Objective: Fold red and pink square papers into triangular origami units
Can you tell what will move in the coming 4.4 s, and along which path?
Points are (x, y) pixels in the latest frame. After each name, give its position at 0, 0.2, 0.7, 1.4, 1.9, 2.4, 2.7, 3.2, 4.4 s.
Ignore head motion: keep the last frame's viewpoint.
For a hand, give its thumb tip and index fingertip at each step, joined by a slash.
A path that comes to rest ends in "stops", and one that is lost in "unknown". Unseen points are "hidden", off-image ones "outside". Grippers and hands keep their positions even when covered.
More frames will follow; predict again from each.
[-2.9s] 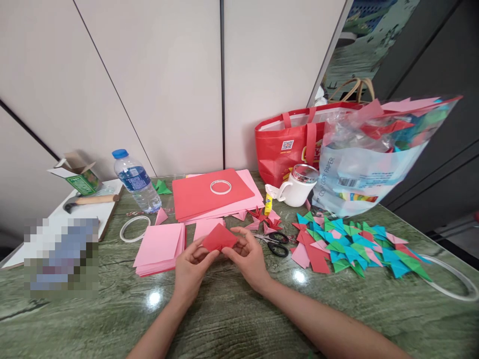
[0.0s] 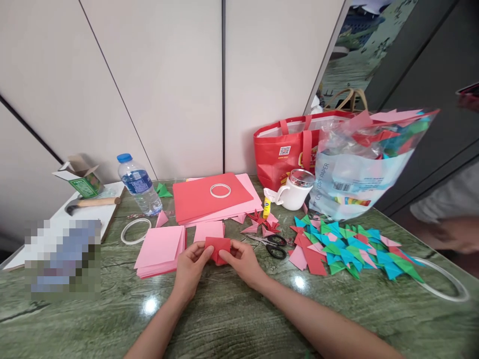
left hand: (216, 248)/(215, 245) (216, 248)/(211, 237) (220, 253)/(216, 245) (216, 251)/(214, 245) (215, 246)/(208, 236) (217, 248)/(218, 248) (222, 255)/(225, 243) (220, 254)/(223, 252) (216, 250)/(214, 255)
right hand: (220, 253)/(218, 250) (224, 247)/(221, 241) (230, 239)/(224, 249) (221, 251)/(220, 247) (221, 251)/(221, 247) (220, 257)/(218, 246) (223, 251)/(220, 245) (222, 251)/(220, 250) (217, 256)/(220, 261)

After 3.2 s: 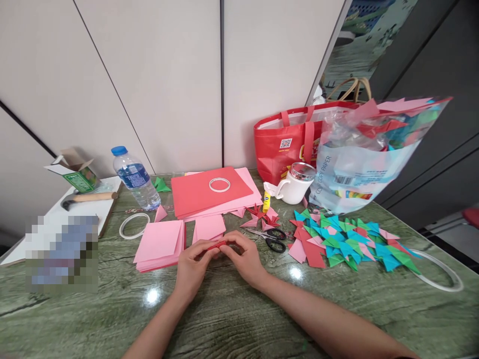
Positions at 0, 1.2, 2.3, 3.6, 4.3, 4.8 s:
red folded origami paper: (219, 244) (215, 248) (274, 268) hidden hidden hidden
pink square paper sheet: (209, 226) (209, 226) (209, 226) (207, 233) (211, 233) (217, 235)
left hand: (219, 248)/(222, 246) (215, 244)/(213, 249) (203, 242)/(204, 235) (195, 245)/(202, 241) (201, 244)/(204, 239) (208, 242)/(211, 248)
right hand: (221, 245)/(219, 245) (215, 250)/(219, 255) (226, 236)/(226, 243) (224, 252)/(219, 226) (223, 243)/(220, 232) (229, 241)/(225, 226)

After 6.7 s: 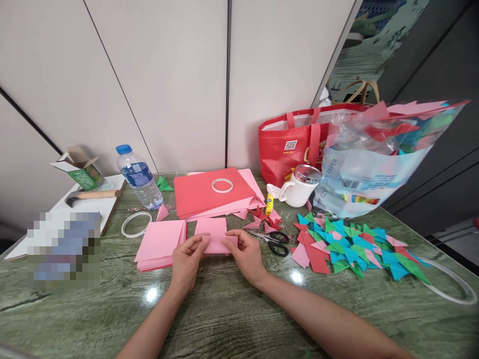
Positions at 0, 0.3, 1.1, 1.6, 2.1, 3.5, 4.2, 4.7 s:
pink square paper sheet: (219, 244) (219, 244) (220, 246) (220, 247) (221, 246) (218, 237) (220, 242) (220, 234)
left hand: (210, 240)/(209, 235) (210, 241)/(209, 235) (214, 243)/(212, 236) (222, 251)/(216, 250) (218, 251)/(216, 229) (212, 243)/(211, 235) (215, 244)/(214, 237) (212, 240)/(193, 220)
right hand: (224, 241)/(225, 236) (224, 240)/(225, 238) (225, 240)/(224, 243) (226, 240)/(224, 244) (226, 238)/(225, 242) (222, 242)/(226, 229) (231, 230)/(227, 224) (231, 232)/(231, 231)

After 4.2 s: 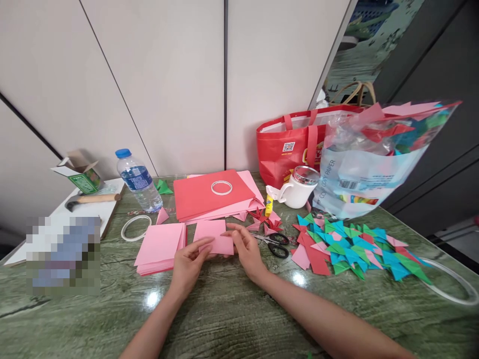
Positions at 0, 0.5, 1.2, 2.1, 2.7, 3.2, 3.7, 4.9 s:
left hand: (215, 247)/(213, 240) (211, 242)/(193, 223) (211, 243)/(202, 225) (203, 240)/(202, 230) (219, 265)/(218, 241) (214, 248)/(214, 243) (214, 249)/(208, 242) (214, 247)/(210, 239)
right hand: (231, 233)/(227, 226) (231, 235)/(231, 233) (222, 248)/(221, 237) (220, 257)/(211, 245) (222, 245)/(219, 246) (220, 249)/(224, 232) (218, 251)/(223, 239) (221, 245)/(221, 244)

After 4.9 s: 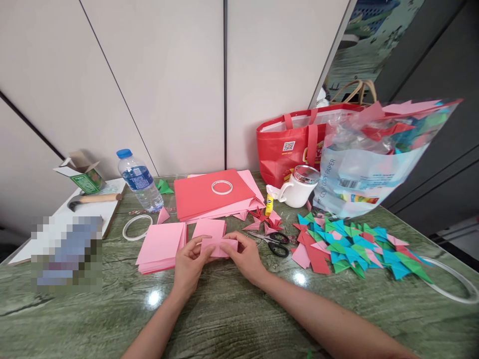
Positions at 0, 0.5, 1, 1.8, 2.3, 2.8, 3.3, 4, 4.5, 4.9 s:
pink square paper sheet: (219, 247) (219, 248) (219, 248) (216, 246) (217, 246) (212, 241) (212, 240) (213, 242) (214, 239) (219, 237)
left hand: (214, 246)/(211, 238) (216, 247)/(212, 238) (215, 248)/(214, 239) (213, 245)/(211, 242) (214, 246)/(213, 244) (210, 243)/(208, 238) (207, 240)/(205, 238) (222, 252)/(211, 231) (215, 246)/(199, 225) (212, 242)/(196, 224)
right hand: (222, 244)/(222, 243) (222, 245)/(223, 245) (221, 246)/(223, 245) (226, 236)/(228, 243) (217, 253)/(223, 241) (218, 250)/(223, 238) (228, 242)/(230, 236) (226, 247)/(216, 242) (226, 244)/(219, 237) (227, 241)/(225, 229)

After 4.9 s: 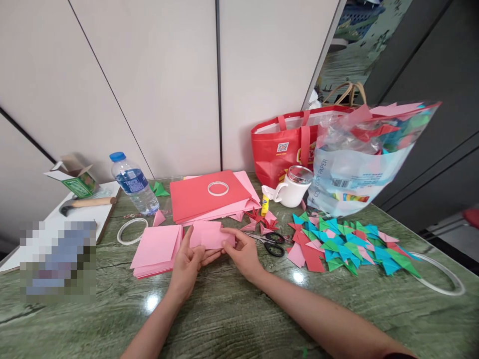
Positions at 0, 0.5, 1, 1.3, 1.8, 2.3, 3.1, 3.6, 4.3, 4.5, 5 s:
left hand: (208, 245)/(192, 226) (206, 241)/(195, 226) (208, 244)/(198, 226) (202, 245)/(206, 233) (210, 256)/(222, 253) (215, 255)/(216, 251) (212, 249)/(204, 253) (212, 249)/(204, 253) (212, 250)/(206, 255) (213, 251)/(208, 254) (210, 249)/(203, 253)
right hand: (223, 243)/(220, 231) (222, 246)/(218, 240) (221, 244)/(223, 233) (227, 237)/(231, 230) (230, 237)/(223, 234) (225, 241)/(219, 235) (215, 250)/(218, 236) (215, 250)/(216, 242) (214, 251)/(212, 250) (215, 253)/(216, 252) (217, 252)/(214, 244)

